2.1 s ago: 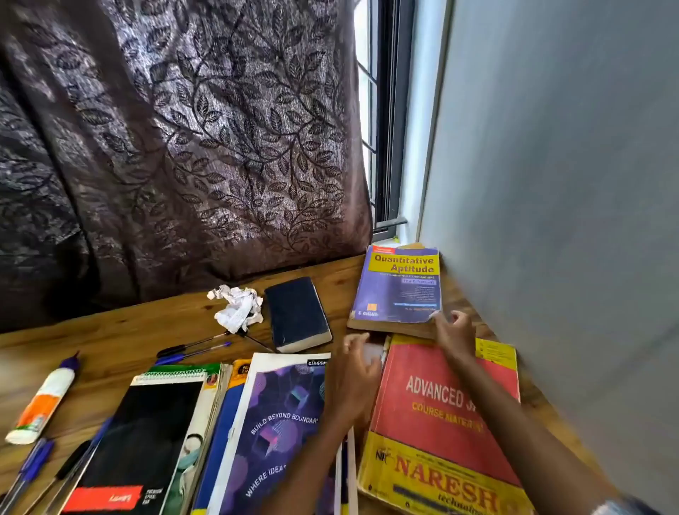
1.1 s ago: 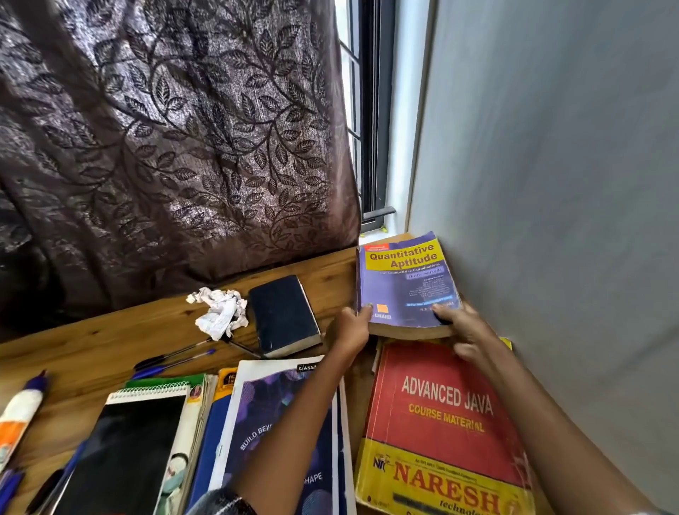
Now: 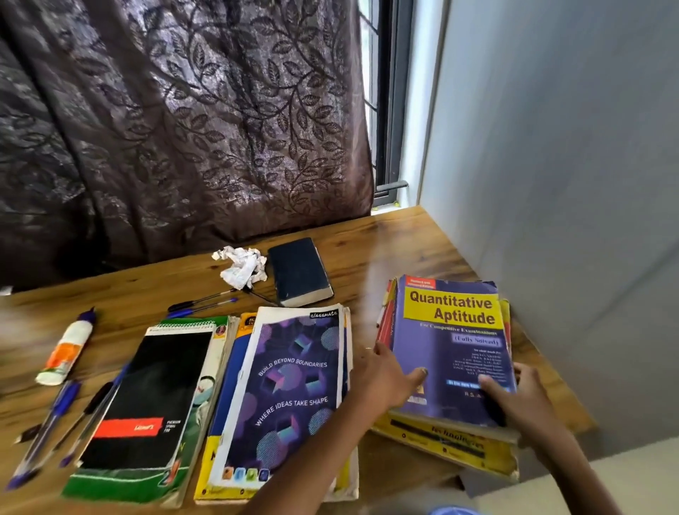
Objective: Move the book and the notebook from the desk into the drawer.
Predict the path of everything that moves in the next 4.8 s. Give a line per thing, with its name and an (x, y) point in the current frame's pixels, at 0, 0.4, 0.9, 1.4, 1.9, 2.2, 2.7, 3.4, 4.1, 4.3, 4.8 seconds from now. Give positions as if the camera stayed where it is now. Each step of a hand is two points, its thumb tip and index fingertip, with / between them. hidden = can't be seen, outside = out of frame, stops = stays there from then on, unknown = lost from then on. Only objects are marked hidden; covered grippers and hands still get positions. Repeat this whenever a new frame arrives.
purple Quantitative Aptitude book: (452, 350) (470, 349) stops
notebook stack with purple patterned cover: (284, 398) (284, 398) (296, 397) (321, 406) (354, 350) (399, 271) (376, 243) (346, 251) stops
black spiral notepad with green notebook: (152, 401) (152, 401) (152, 401) (152, 401) (152, 401) (152, 401) (152, 401) (163, 395) (216, 403) (238, 410) (326, 314)
left hand: (425, 368)/(377, 340) (440, 382)/(426, 372) (269, 392)/(221, 374) (281, 416)/(267, 409) (312, 365)/(301, 356) (337, 313)/(330, 305) (279, 328)/(276, 317) (162, 369)/(142, 363) (196, 388)/(175, 409) (221, 395)/(212, 392) (292, 307)/(296, 305)
right hand: (474, 381)/(492, 372) (502, 351)/(512, 337) (320, 407)/(339, 381) (341, 391)/(347, 372) (386, 325)/(383, 309) (432, 260)/(433, 254) (407, 238)/(409, 234) (348, 244)/(346, 235) (242, 381)/(249, 373) (254, 398)/(258, 379) (344, 306)/(350, 281)

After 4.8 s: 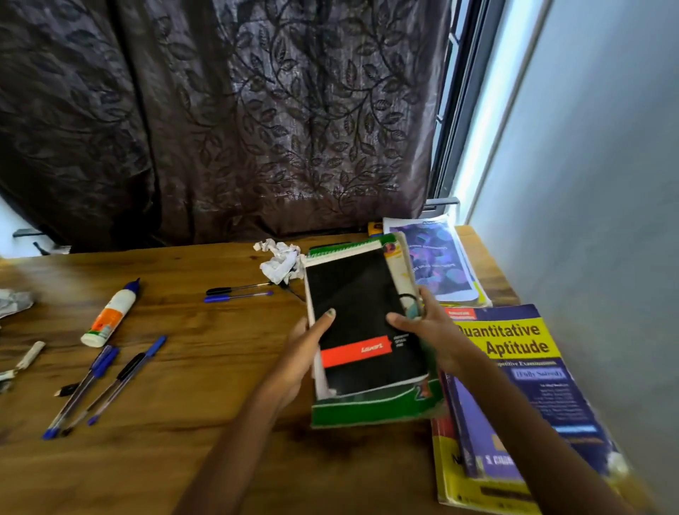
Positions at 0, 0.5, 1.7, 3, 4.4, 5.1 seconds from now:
black spiral notepad with green notebook: (364, 324) (423, 254) (416, 252) stops
small thick dark blue book: (337, 273) (339, 273) (348, 283) (508, 366) stops
left hand: (334, 312)/(336, 310) (324, 289)/(311, 290) (334, 300)/(330, 303) outside outside outside
right hand: (387, 320)/(396, 295) (442, 252)/(447, 241) (365, 296)/(372, 277) (528, 509)/outside outside outside

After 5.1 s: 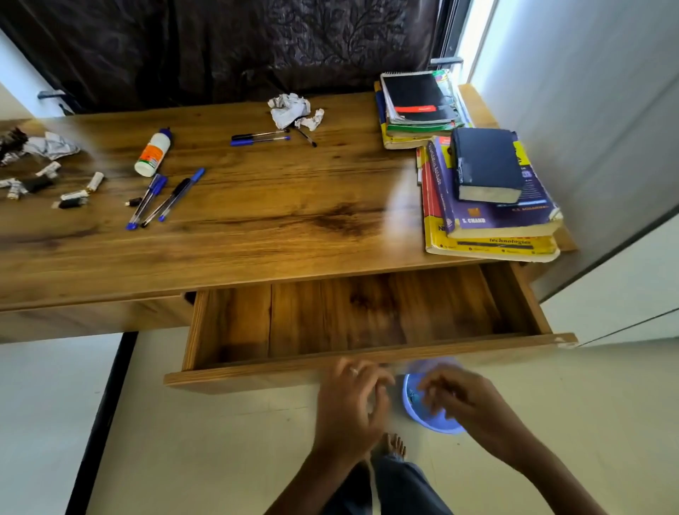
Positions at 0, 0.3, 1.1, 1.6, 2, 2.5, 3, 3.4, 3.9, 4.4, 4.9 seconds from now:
purple Quantitative Aptitude book: (493, 204) (493, 204) (493, 204) (493, 204) (493, 204) (493, 204) (483, 218) (478, 220) (469, 259) (467, 266) (444, 343)
red and yellow Advanced Java book: (488, 245) (488, 245) (488, 245) (488, 245) (488, 245) (488, 245) (482, 253) (474, 255) (461, 299) (462, 308) (446, 396)
small thick dark blue book: (487, 164) (487, 164) (487, 164) (487, 164) (487, 164) (487, 164) (485, 164) (483, 167) (476, 200) (475, 206) (440, 278)
wooden desk drawer: (366, 327) (370, 331) (384, 372) (379, 373) (370, 341) stops
left hand: (383, 389)/(392, 383) (390, 366)/(376, 353) (409, 461)/(392, 428) (422, 431)/(410, 421) (419, 328)/(420, 335) (440, 220)/(434, 213) (456, 183)/(433, 187) (463, 170)/(439, 193) (465, 208)/(437, 219) (480, 213)/(425, 233) (441, 300)/(396, 294)
right hand: (428, 394)/(422, 399) (415, 368)/(409, 354) (435, 460)/(422, 434) (441, 450)/(425, 432) (459, 344)/(449, 339) (566, 199)/(556, 197) (524, 180)/(536, 196) (514, 206)/(518, 216) (511, 238)/(519, 241) (513, 241)/(522, 249) (510, 328)/(479, 313)

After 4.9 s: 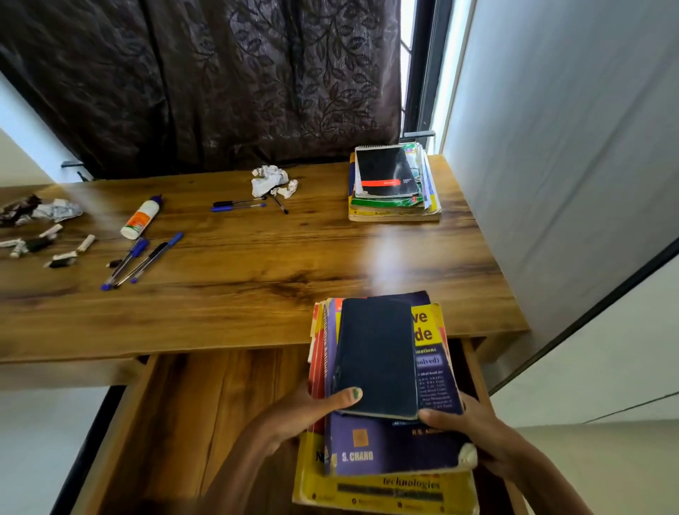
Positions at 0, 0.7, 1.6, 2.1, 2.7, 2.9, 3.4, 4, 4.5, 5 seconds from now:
purple Quantitative Aptitude book: (395, 423) (337, 462) (340, 438) (334, 438) (348, 417) stops
red and yellow Advanced Java book: (384, 488) outside (334, 490) (332, 491) (367, 404) stops
notebook stack with purple patterned cover: (395, 213) (395, 213) (395, 213) (395, 213) (395, 213) (395, 213) (391, 211) (395, 226) (420, 302) (435, 340)
black spiral notepad with green notebook: (386, 173) (386, 173) (386, 173) (386, 173) (386, 173) (386, 173) (387, 173) (389, 183) (410, 241) (418, 268)
small thick dark blue book: (376, 357) (307, 404) (313, 388) (310, 388) stops
left hand: (359, 387)/(332, 370) (281, 442)/(270, 434) (290, 391)/(277, 394) (291, 394)/(275, 389) (298, 355)/(284, 331) (338, 301)/(326, 279) (358, 210)/(350, 217) (356, 225)/(356, 232) (374, 300)/(370, 303) (386, 363)/(374, 337)
right hand: (423, 426)/(413, 398) (342, 468)/(345, 449) (309, 399)/(323, 389) (318, 403)/(356, 378) (355, 354)/(355, 364) (389, 280)/(384, 281) (427, 207)/(437, 213) (431, 221)/(434, 228) (473, 294)/(475, 301) (486, 344)/(503, 341)

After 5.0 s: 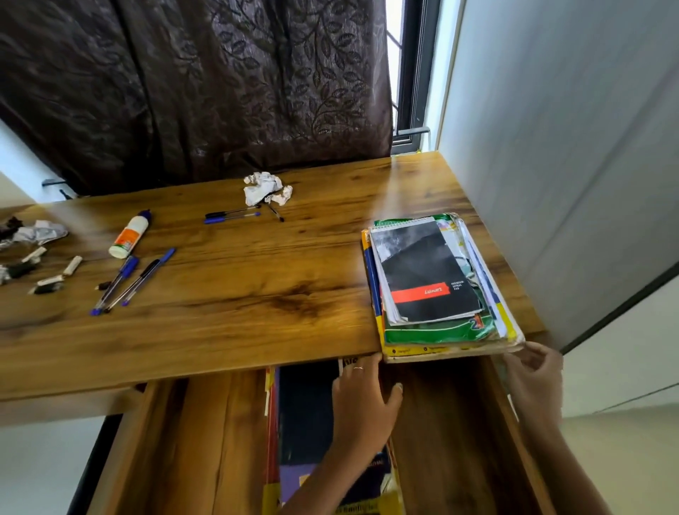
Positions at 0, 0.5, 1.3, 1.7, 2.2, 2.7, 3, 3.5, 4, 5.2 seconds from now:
purple Quantitative Aptitude book: (318, 473) (343, 459) (296, 476) (245, 488) (233, 499) stops
red and yellow Advanced Java book: (355, 505) outside outside outside (294, 416) stops
notebook stack with purple patterned cover: (451, 348) (451, 348) (451, 348) (451, 348) (451, 348) (486, 346) (488, 344) (499, 385) (443, 443) outside
black spiral notepad with green notebook: (426, 273) (426, 273) (426, 273) (426, 273) (426, 273) (422, 272) (426, 271) (426, 306) (422, 340) (418, 423)
small thick dark blue book: (308, 412) (315, 407) (281, 415) (226, 427) (220, 430) stops
left hand: (401, 376)/(385, 349) (320, 411)/(300, 382) (284, 432)/(254, 418) (230, 447)/(209, 433) (221, 422)/(196, 396) (396, 343)/(382, 304) (407, 346)/(390, 310) (397, 341)/(382, 341) (402, 362)/(367, 353) (403, 462)/(371, 435)
right hand: (504, 349)/(521, 344) (370, 410)/(374, 408) (296, 435)/(352, 402) (236, 448)/(305, 412) (268, 420)/(289, 386) (392, 350)/(412, 289) (430, 359)/(426, 306) (429, 401)/(425, 344) (476, 354)/(513, 325) (453, 433)/(467, 410)

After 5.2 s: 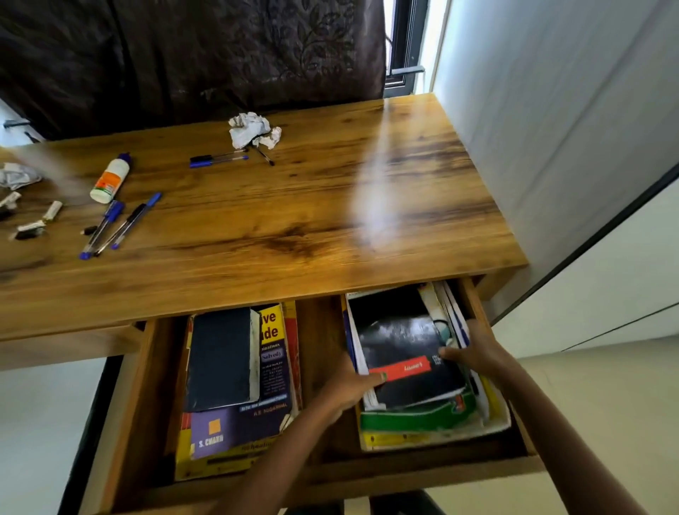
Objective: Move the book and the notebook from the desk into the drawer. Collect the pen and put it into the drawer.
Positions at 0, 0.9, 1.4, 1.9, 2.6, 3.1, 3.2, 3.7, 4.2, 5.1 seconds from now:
purple Quantitative Aptitude book: (242, 409) (242, 409) (245, 405) (274, 398) (300, 395) (305, 395) (305, 393) (304, 384) stops
red and yellow Advanced Java book: (223, 462) (223, 462) (244, 455) (271, 448) (295, 443) (300, 442) (299, 441) (305, 440) stops
notebook stack with purple patterned cover: (435, 435) (408, 415) (463, 390) (463, 390) (463, 390) (463, 390) (463, 390) (463, 390) (463, 390) hidden
black spiral notepad with green notebook: (406, 348) (402, 340) (402, 334) stops
small thick dark blue book: (223, 358) (223, 358) (223, 357) (260, 351) (286, 347) (292, 339) stops
left hand: (393, 380)/(363, 362) (368, 345)/(351, 322) (196, 350)/(193, 373) (244, 337)/(233, 356) (280, 334)/(260, 324) (292, 326)/(259, 318) (293, 325)/(260, 315) (280, 359)/(254, 337) (301, 381)/(266, 345) (116, 306)/(99, 280)
right hand: (438, 354)/(452, 335) (404, 355)/(403, 331) (280, 358)/(276, 354) (289, 346)/(304, 342) (331, 330)/(331, 313) (293, 364)/(318, 306) (294, 360)/(319, 303) (344, 379)/(358, 335) (346, 412)/(346, 360) (170, 311)/(149, 313)

